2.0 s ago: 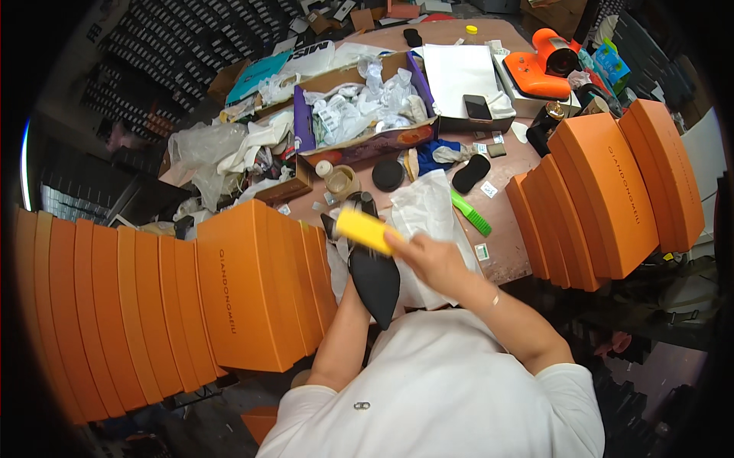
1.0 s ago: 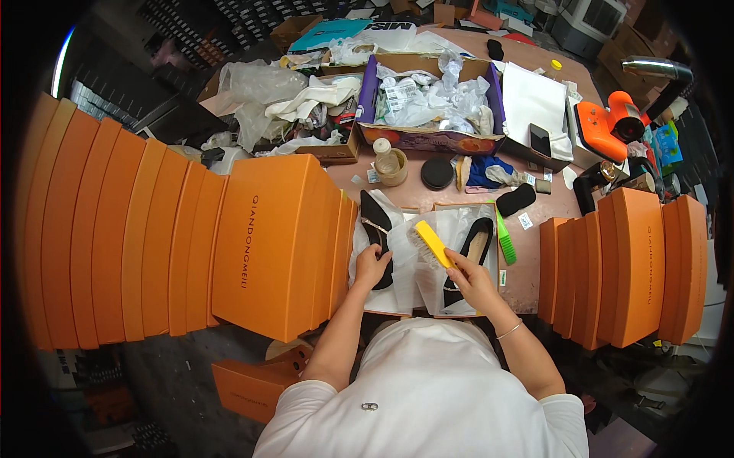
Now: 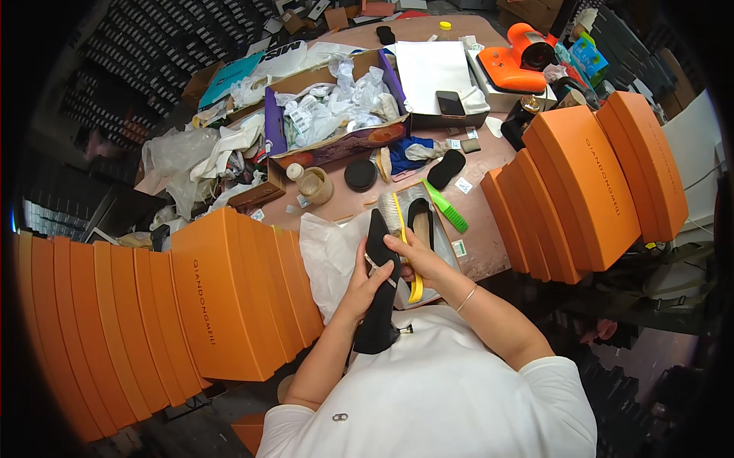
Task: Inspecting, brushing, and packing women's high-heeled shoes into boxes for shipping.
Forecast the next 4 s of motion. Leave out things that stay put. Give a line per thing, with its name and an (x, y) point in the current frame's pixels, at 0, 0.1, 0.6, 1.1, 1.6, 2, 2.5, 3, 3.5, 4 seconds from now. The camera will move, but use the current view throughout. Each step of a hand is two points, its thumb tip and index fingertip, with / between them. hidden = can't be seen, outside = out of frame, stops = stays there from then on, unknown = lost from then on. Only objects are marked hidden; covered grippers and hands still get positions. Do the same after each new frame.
yellow brush: (405, 243) (407, 243) (411, 246) (413, 248) (410, 245) (445, 170) (406, 193) (407, 195) (415, 196) (373, 287)
black high-heeled shoe: (377, 282) (382, 282) (384, 282) (380, 282) (370, 277) (366, 261) (368, 261) (380, 255) (381, 253) (365, 229)
left hand: (380, 262)/(369, 239) (395, 264)/(376, 236) (398, 266)/(373, 240) (391, 268)/(365, 242) (371, 285)/(385, 276) (359, 258)/(368, 250) (371, 269)/(354, 235) (378, 271)/(355, 234) (336, 259)/(380, 248) (326, 247)/(348, 228)
right hand: (387, 238)/(388, 233) (391, 239)/(390, 235) (400, 247)/(397, 240) (402, 274)/(402, 234) (413, 252)/(409, 227) (446, 205)/(430, 186) (436, 207)/(419, 186) (405, 203)/(403, 197) (428, 184)/(415, 187) (431, 234)/(405, 219)

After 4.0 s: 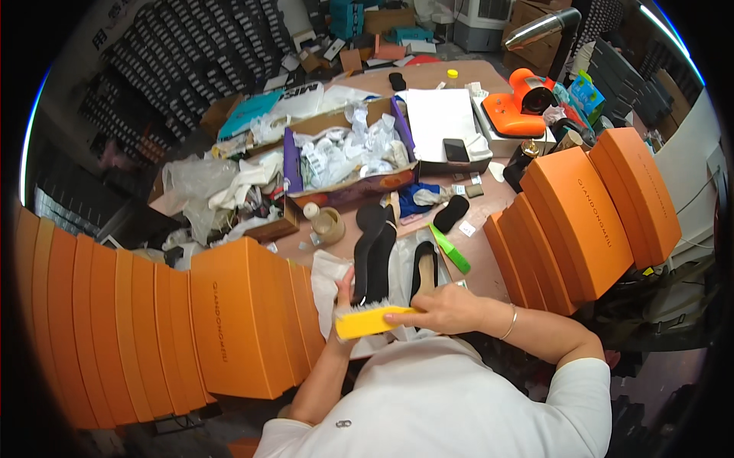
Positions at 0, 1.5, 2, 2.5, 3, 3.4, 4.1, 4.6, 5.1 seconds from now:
yellow brush: (378, 319) (420, 233) (433, 311) (393, 267) (359, 293) (399, 300) (381, 309) (401, 258) (456, 211)
black high-heeled shoe: (424, 270) (424, 270) (424, 270) (424, 270) (424, 270) (424, 270) (424, 270) (424, 286) (413, 248)
black high-heeled shoe: (374, 266) (355, 239) (404, 236) (371, 293) (329, 311) (338, 301) (344, 327) (335, 274) (335, 274)
translucent white shoe bag: (411, 261) (411, 261) (411, 261) (411, 261) (411, 261) (411, 261) (411, 261) (411, 261) (399, 287)
left hand: (337, 281)/(357, 265) (334, 256)/(340, 238) (360, 294)/(400, 295) (350, 293)/(393, 291) (345, 293)/(366, 284) (330, 286)/(344, 280) (323, 283)/(344, 286) (353, 319)/(372, 327) (383, 306)/(405, 310)
right hand: (434, 272)/(410, 258) (415, 271)/(430, 231) (408, 270)/(403, 254) (397, 304)/(400, 257) (370, 327)/(372, 284) (424, 313)/(412, 290) (390, 330)/(379, 313) (419, 256)/(416, 252) (458, 239)/(458, 231)

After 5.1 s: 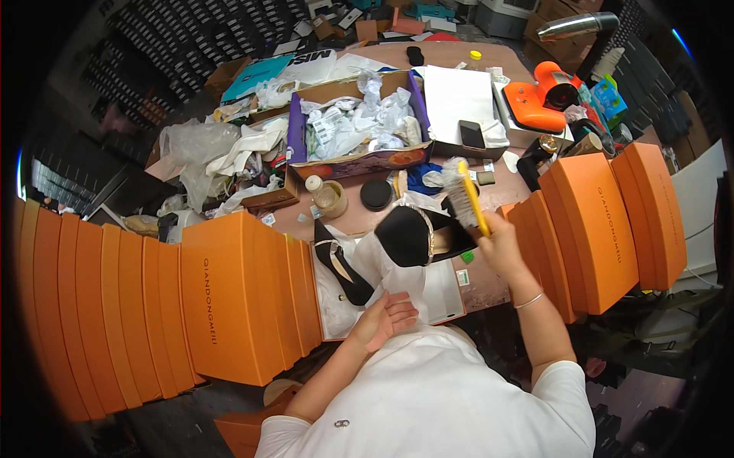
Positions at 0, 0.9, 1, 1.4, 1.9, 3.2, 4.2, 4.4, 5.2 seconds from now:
yellow brush: (471, 202) (410, 291) (407, 296) (395, 318) (487, 236) stops
black high-heeled shoe: (424, 237) (365, 288) (398, 302) (344, 303) (438, 232) (392, 286) (376, 304) (387, 306) (371, 299)
black oval sponge: (450, 205) (450, 205) (450, 205) (450, 205) hidden (453, 204) (372, 251) (390, 251) (393, 320)
translucent white shoe bag: (404, 275) (413, 234) stops
left hand: (383, 291)/(406, 296) (359, 271)/(371, 268) (358, 261)/(373, 258) (339, 253)/(356, 252) (395, 274)/(393, 264) (368, 265)/(406, 269) (355, 270)/(384, 268) (367, 270)/(394, 270) (343, 269)/(378, 271)
right hand: (470, 230)/(471, 222) (437, 308)/(424, 286) (415, 313)/(401, 294) (413, 329)/(399, 315) (413, 281)/(425, 252) (463, 212)/(451, 191) (380, 281)/(375, 270) (395, 280)/(393, 270) (400, 327)/(391, 312)

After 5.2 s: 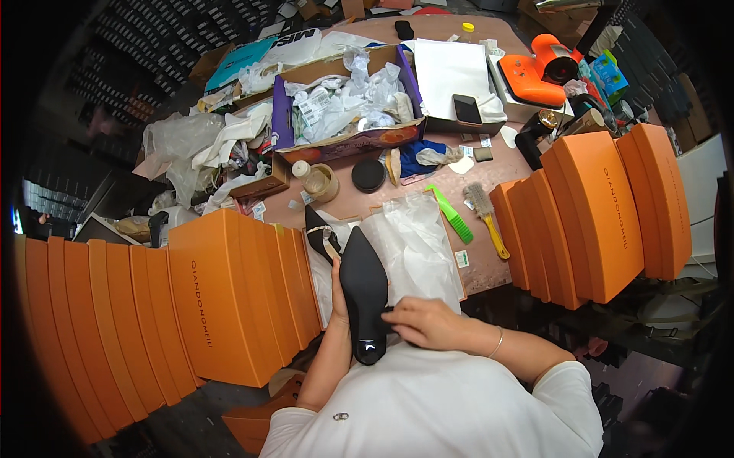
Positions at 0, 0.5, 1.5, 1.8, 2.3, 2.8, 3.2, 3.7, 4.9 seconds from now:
black high-heeled shoe: (365, 293) (368, 292) (359, 245) (407, 256) stops
black high-heeled shoe: (322, 236) (322, 236) (322, 236) (331, 245) (333, 268) (368, 295) (377, 299) (379, 305) (369, 294)
black oval sponge: (389, 315) (360, 313) (396, 283) (443, 254) (370, 174) (396, 215) (409, 272) (408, 219) (473, 194)
green brush: (452, 214) (452, 214) (452, 214) (452, 214) (452, 214) (452, 214) (452, 214) (452, 214) (400, 259)
left hand: (334, 260)/(372, 260) (343, 272)/(376, 271) (341, 238)/(375, 229) (352, 257)/(332, 244) (320, 265)/(316, 254) (372, 293)/(392, 312) (389, 287)/(407, 303) (382, 293)/(400, 321) (333, 266)/(378, 256)
right hand: (397, 319)/(387, 305) (372, 322)/(360, 310) (412, 296)/(395, 283) (446, 255)/(439, 238) (381, 178)/(370, 168) (416, 236)/(406, 225) (410, 302)/(403, 289) (406, 252)/(391, 232) (415, 276)/(401, 272)

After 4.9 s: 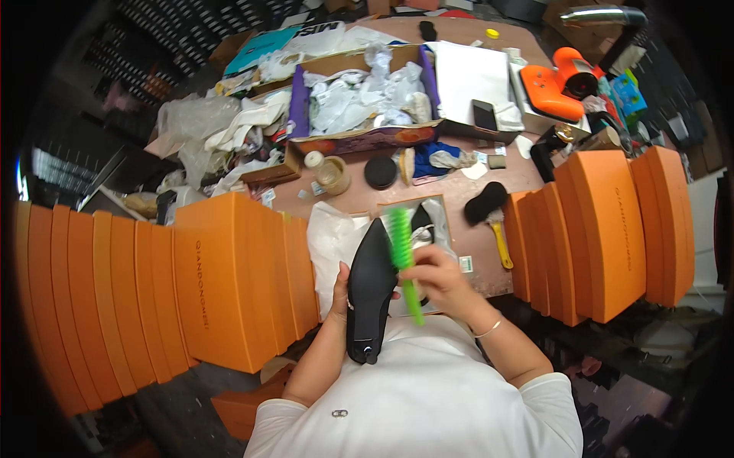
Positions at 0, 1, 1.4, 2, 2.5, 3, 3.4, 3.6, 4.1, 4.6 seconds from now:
black high-heeled shoe: (369, 291) (380, 288) (375, 293) (377, 295) (363, 278) (368, 284) (381, 255) (380, 251) (433, 250) (368, 324)
green brush: (404, 259) (391, 287) (399, 292) (433, 220) (469, 212) (473, 219) (475, 234) stops
left hand: (337, 260)/(383, 254) (356, 258)/(397, 253) (353, 261)/(388, 261) (349, 267)/(397, 260) (329, 241)/(375, 240) (331, 246)/(366, 243) (373, 264)/(353, 242) (377, 294)/(372, 254) (404, 277)/(394, 247) (390, 279)/(415, 283)
right hand: (418, 278)/(403, 273) (428, 295)/(420, 263) (417, 308)/(406, 278) (439, 243)/(439, 211) (468, 226)/(474, 208) (478, 240)/(481, 214) (390, 299)/(393, 255) (395, 306)/(403, 252) (424, 311)/(445, 264) (416, 320)/(414, 297)

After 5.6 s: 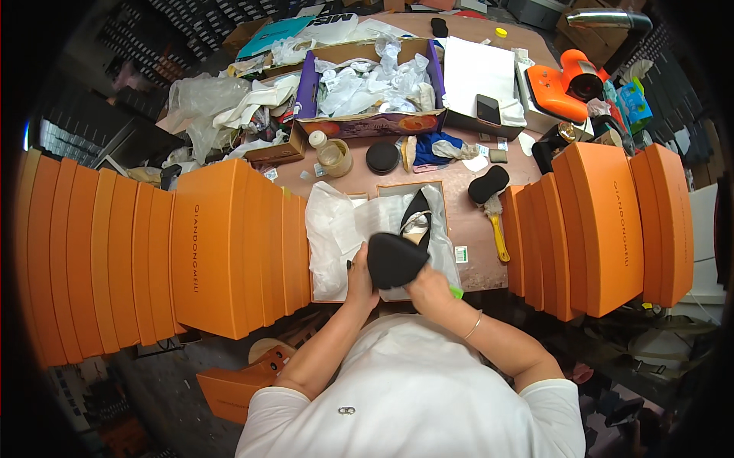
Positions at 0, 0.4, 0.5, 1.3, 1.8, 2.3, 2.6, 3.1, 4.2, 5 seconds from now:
black high-heeled shoe: (416, 222) (416, 222) (416, 222) (416, 222) (416, 222) (416, 222) (416, 222) (416, 222) (511, 258) (489, 281)
black high-heeled shoe: (393, 261) (352, 245) (376, 237) (463, 231) (429, 277) (415, 273) (472, 248) (497, 258) hidden hidden
green brush: (454, 293) (464, 212) (472, 216) stops
translucent white shoe bag: (333, 235) (333, 235) (333, 235) (332, 159) (372, 231) (405, 272) (473, 265) (497, 251) (498, 234) (498, 234)
translucent white shoe bag: (419, 238) (419, 238) (419, 238) (419, 238) (419, 238) (419, 238) (419, 238) (419, 238) (404, 241) (342, 141)
left hand: (365, 244)/(379, 242) (358, 246)/(376, 242) (382, 249)/(400, 244) (328, 176)/(326, 179) (383, 276)/(400, 252) (405, 353)/(427, 350) (447, 380)/(473, 365) outside (409, 199)/(396, 195) (376, 207)/(379, 199)
right hand: (410, 290)/(400, 275) (455, 248)/(468, 214) (421, 293)/(426, 233) (510, 256)/(471, 250) (453, 280)/(421, 277) (399, 280)/(400, 264) (450, 273)/(450, 258) (487, 307)/(487, 304) (498, 312)/(495, 287) (546, 314)/(506, 289)

